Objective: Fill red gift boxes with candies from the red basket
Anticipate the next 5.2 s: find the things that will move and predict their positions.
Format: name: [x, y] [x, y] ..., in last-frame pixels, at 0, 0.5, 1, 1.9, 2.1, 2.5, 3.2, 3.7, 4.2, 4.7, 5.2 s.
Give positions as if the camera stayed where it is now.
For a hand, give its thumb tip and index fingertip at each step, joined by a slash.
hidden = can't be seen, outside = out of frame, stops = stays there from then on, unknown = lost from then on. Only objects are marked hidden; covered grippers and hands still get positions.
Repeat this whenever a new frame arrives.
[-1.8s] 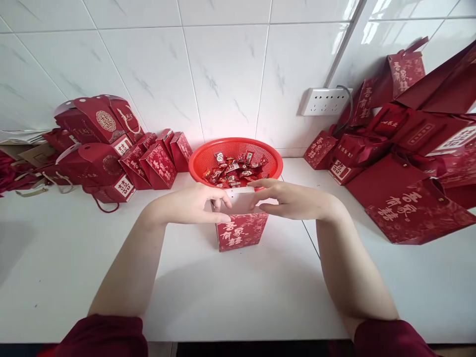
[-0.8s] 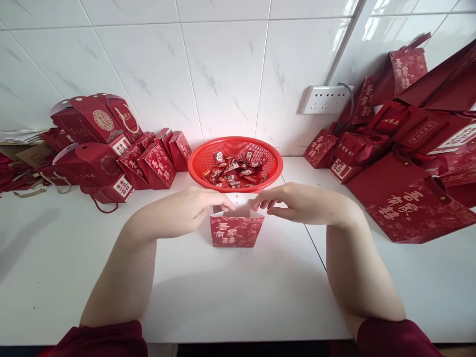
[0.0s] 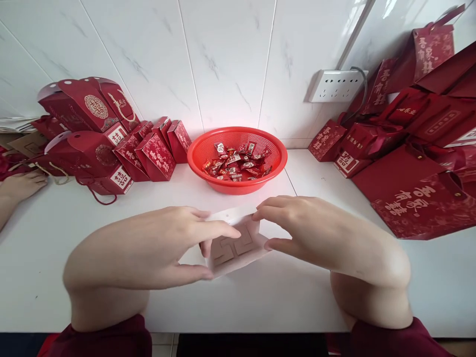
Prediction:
small red gift box with gold lettering: [237, 242] [242, 212] [242, 225] [230, 201] [225, 219] [228, 223] [250, 219] stops
white candy packet with red characters: hidden hidden hidden hidden hidden hidden [236, 159] [233, 177] [241, 180] [240, 172] [245, 170]
left hand: [210, 270]/[239, 240] [238, 204]/[243, 186] [236, 232]/[246, 206] [201, 212]/[213, 219] [200, 212]/[218, 220] [198, 222]/[226, 222] [235, 181]/[244, 196] [227, 178]/[221, 193] [225, 174]/[222, 179] [226, 172]/[221, 178] [228, 171]/[224, 169]
right hand: [268, 242]/[260, 228] [265, 202]/[268, 206] [271, 165]/[273, 170] [231, 156]/[233, 154] [228, 163]/[229, 159] [227, 159]/[230, 158] [263, 152]/[238, 149] [258, 158]/[248, 151] [256, 165]/[254, 176] [255, 157]/[254, 173] [250, 172]/[253, 173]

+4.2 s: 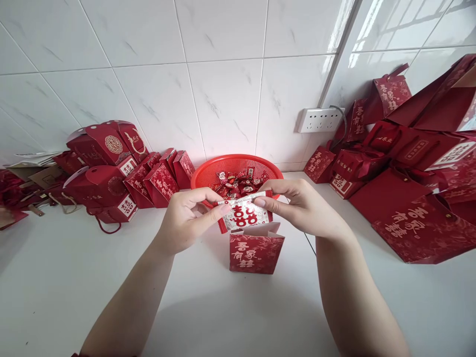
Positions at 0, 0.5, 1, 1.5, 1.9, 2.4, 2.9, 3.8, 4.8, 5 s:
small red gift box with gold lettering: [254, 250] [254, 250] [254, 250] [254, 250] [254, 250] [260, 250] [258, 250] [246, 256] [241, 241] [241, 242]
white candy packet with red characters: [244, 212] [242, 205] [247, 203] [250, 204] [268, 190] [257, 237] [253, 247] [243, 247] hidden hidden
left hand: [230, 207]/[227, 211] [231, 205]/[226, 210] [232, 205]/[228, 202] [236, 214]/[224, 221] [244, 221]/[250, 229] [245, 262]/[246, 257] [244, 260]/[225, 261] [235, 240]/[213, 258] [236, 237]/[237, 254] [236, 241]/[235, 258]
right hand: [256, 200]/[255, 208] [255, 194]/[255, 205] [252, 206]/[254, 205] [258, 208]/[248, 191] [272, 191]/[279, 190] [276, 230]/[275, 232] [272, 233]/[277, 246] [265, 237]/[275, 244] [264, 185]/[265, 192] [254, 188]/[255, 193]

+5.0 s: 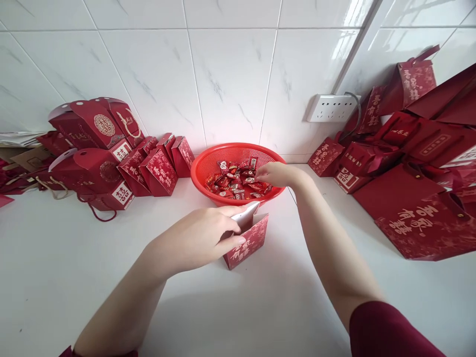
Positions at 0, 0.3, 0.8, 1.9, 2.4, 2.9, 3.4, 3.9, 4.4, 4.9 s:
red date candy packet with black character: hidden hidden hidden [244, 203] [253, 207] [243, 185] [240, 182] [233, 193] [233, 195] [240, 201]
left hand: [241, 235]/[240, 252] [241, 240]/[248, 256] [236, 233]/[230, 259] [235, 205]/[213, 220] [248, 228]/[209, 231] [244, 202]/[238, 217] [241, 199]/[240, 210] [235, 195]/[237, 188] [231, 194]/[236, 193] [221, 241]/[241, 258]
right hand: [258, 178]/[258, 184] [251, 187]/[255, 186] [246, 175]/[244, 174] [243, 195]/[244, 185] [244, 181]/[250, 191] [247, 168]/[247, 185] [240, 182]/[256, 192] [234, 199]/[240, 195] [234, 198]/[239, 193] [243, 201]/[242, 201]

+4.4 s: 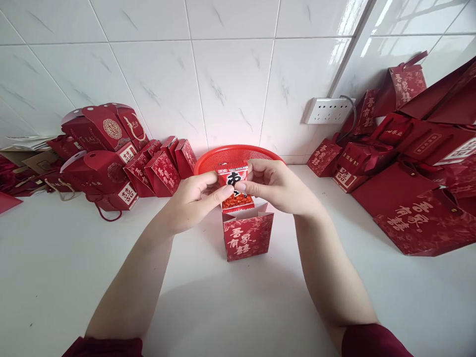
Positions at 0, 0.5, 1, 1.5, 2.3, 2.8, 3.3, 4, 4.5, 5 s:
small red gift box with gold lettering: [248, 233] [249, 236] [261, 260] [250, 250] [243, 239] [246, 237] [251, 255] [250, 245] [251, 237] [246, 247]
red date candy packet with black character: [236, 188] [242, 195] [260, 237] [249, 239] hidden hidden [246, 255] stops
left hand: [234, 188]/[238, 188] [224, 234]/[244, 250] [223, 303]/[263, 306] [229, 292]/[261, 286] [227, 218]/[234, 228] [239, 222]/[242, 211] [246, 269]/[258, 237] [241, 250]/[253, 221] [243, 247]/[239, 247] [230, 245]/[210, 263]
right hand: [237, 190]/[241, 187] [245, 195]/[244, 196] [272, 233]/[278, 237] [272, 231]/[269, 237] [259, 218]/[254, 213] [264, 226]/[255, 212] [261, 234]/[265, 242] [266, 217]/[270, 227] [264, 213]/[269, 221] [265, 240]/[271, 255]

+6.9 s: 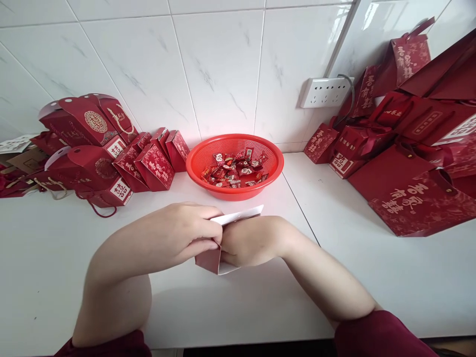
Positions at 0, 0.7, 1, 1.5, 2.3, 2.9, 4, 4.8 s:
small red gift box with gold lettering: [227, 242] [230, 225] [241, 232] stops
red date candy packet with black character: hidden hidden [231, 205] [227, 176] [225, 173] [220, 185] [222, 188] [224, 182]
left hand: [212, 237]/[206, 254] [218, 219]/[216, 230] [217, 208]/[221, 220] [229, 188]/[230, 180] [220, 170]/[224, 182] [221, 176]/[232, 185] [242, 206]/[238, 186] [238, 204]/[240, 176]
right hand: [223, 258]/[233, 264] [233, 238]/[241, 246] [245, 206]/[251, 222] [241, 169]/[233, 184] [229, 188]/[234, 193] [232, 189]/[237, 198] [233, 174]/[245, 197] [237, 165]/[249, 190]

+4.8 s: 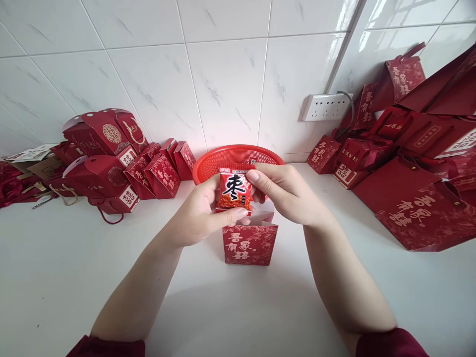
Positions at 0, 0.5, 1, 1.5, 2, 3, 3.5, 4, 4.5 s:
red date candy packet with black character: [234, 191] [235, 191] [238, 189] [236, 186] [248, 162] [243, 182] [243, 184] [249, 180] [258, 198]
left hand: [247, 212]/[248, 185] [249, 213]/[252, 186] [246, 203]/[251, 183] [236, 183]/[246, 181] [230, 185]/[242, 159] [237, 184]/[233, 174] [234, 180]/[236, 178] [236, 191]/[238, 184] [243, 249]/[253, 244]
right hand: [248, 175]/[257, 199] [248, 176]/[259, 199] [250, 170]/[258, 195] [246, 168]/[261, 190] [238, 172]/[244, 174] [250, 199]/[252, 193] [249, 198]/[249, 189] [255, 191]/[251, 180] [266, 209]/[266, 198]

